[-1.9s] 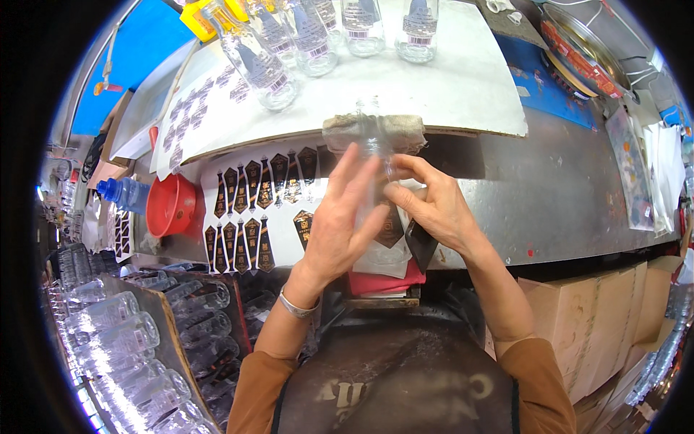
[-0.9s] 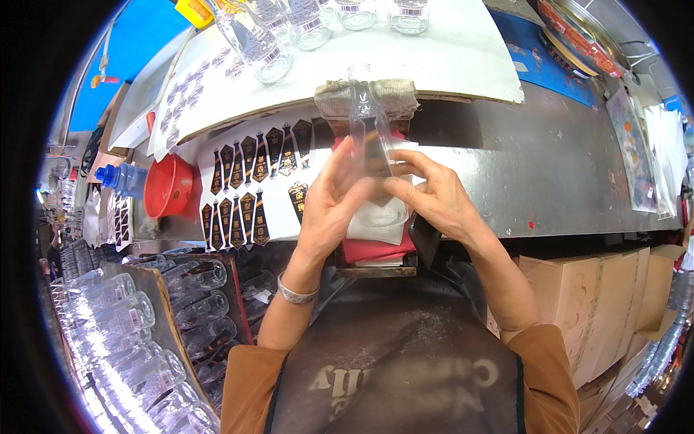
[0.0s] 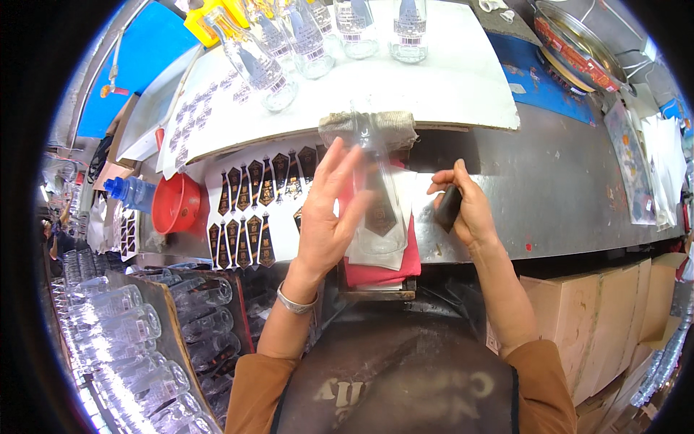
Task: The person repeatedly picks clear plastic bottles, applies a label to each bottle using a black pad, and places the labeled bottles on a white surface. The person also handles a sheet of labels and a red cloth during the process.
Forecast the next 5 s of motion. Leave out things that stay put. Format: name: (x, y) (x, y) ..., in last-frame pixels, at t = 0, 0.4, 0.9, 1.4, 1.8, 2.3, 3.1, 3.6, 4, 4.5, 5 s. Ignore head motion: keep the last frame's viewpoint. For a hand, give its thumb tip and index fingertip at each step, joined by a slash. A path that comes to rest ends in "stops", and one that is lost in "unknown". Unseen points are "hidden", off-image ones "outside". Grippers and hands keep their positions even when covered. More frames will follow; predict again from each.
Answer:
black squeegee pad: (448, 207) (434, 200) (388, 115) (385, 217) (384, 137) (372, 220) (395, 213) (424, 144) (422, 195) (419, 196) (401, 131)
left hand: (366, 196)/(353, 151) (371, 192)/(365, 152) (370, 192)/(344, 140) (321, 171)/(319, 151) (326, 163)/(339, 155) (381, 258)/(340, 197) (384, 253)/(339, 191) (361, 139)/(362, 161) (356, 131)/(373, 156) (349, 140)/(379, 159) (315, 170)/(333, 164)
right hand: (453, 162)/(430, 175) (443, 181)/(433, 172) (390, 125)/(378, 103) (390, 207)/(377, 190) (393, 136)/(390, 118) (377, 210)/(374, 199) (404, 221)/(389, 193) (437, 126)/(425, 112) (391, 139)/(392, 163) (370, 140)/(381, 176) (406, 124)/(399, 109)

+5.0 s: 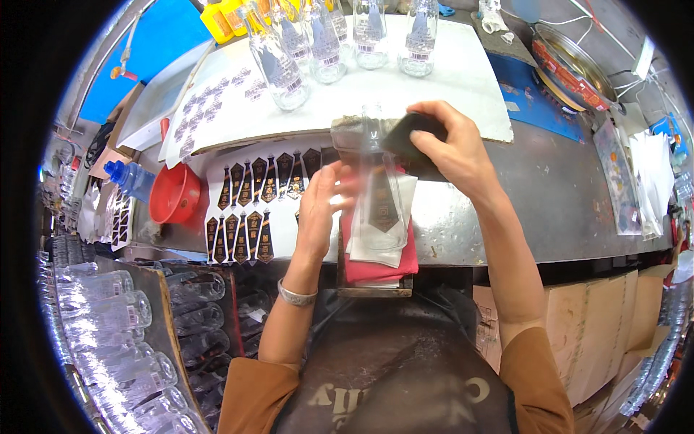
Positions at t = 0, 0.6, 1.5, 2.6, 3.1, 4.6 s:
black squeegee pad: (410, 137) (374, 231) (437, 254) (443, 264) hidden (408, 248)
small translucent barcode label: hidden hidden hidden (243, 123) (300, 140) (378, 196)
left hand: (326, 166)/(340, 165) (330, 208)/(333, 193) (395, 253)/(352, 184) (254, 149)/(241, 132) (291, 140)/(300, 136) (374, 216)/(368, 170)
right hand: (415, 131)/(409, 117) (378, 221)/(364, 208) (437, 230)/(416, 235) (433, 232)/(433, 218) (399, 250)/(409, 206) (390, 200)/(393, 177)

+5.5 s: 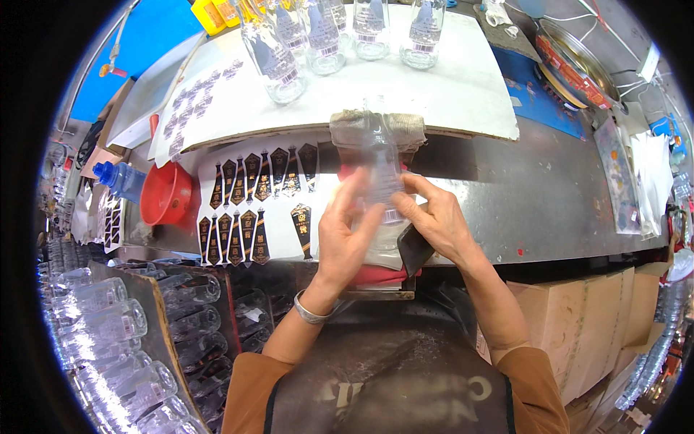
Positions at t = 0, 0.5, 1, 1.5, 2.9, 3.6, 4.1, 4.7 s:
clear bottle: (383, 182) (381, 184) (382, 183) (385, 186) (381, 186) (383, 187) (384, 188) (412, 181)
black squeegee pad: (414, 248) (416, 245) (416, 256) (451, 206) (376, 231) (407, 212) (372, 258) (462, 277)
small translucent barcode label: (386, 195) (385, 197) (384, 197) (389, 201) hidden (384, 203) (385, 199) (408, 195)
left hand: (379, 207)/(363, 169) (365, 199)/(355, 159) (379, 204)/(380, 166) (383, 205)/(381, 166) (394, 254)/(329, 188) (380, 256)/(334, 190) (315, 159)/(292, 117) (444, 114)/(437, 67)
right hand: (395, 197)/(399, 179) (398, 195)/(399, 174) (392, 212)/(399, 184) (461, 173)/(442, 176) (376, 231)/(378, 218) (419, 219)/(414, 198) (377, 241)/(377, 237) (445, 285)/(443, 269)

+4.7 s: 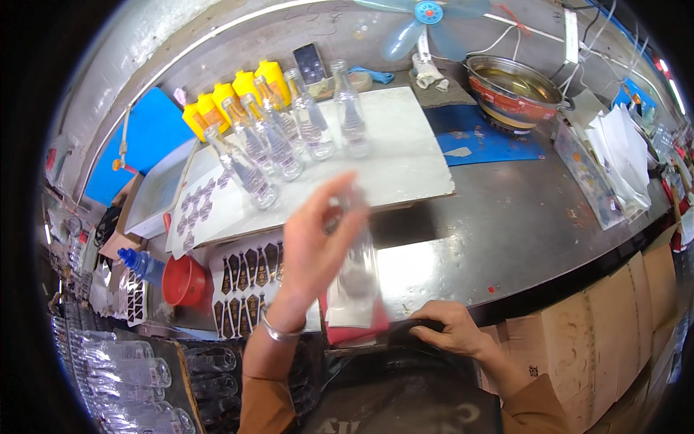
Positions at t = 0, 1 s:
clear bottle: (354, 255) (377, 101)
black squeegee pad: (427, 324) (558, 392)
small translucent barcode label: (356, 266) (383, 118)
left hand: (358, 202)/(348, 166) (376, 49)/(354, 25)
right hand: (412, 334)/(409, 321) (579, 375)/(579, 375)

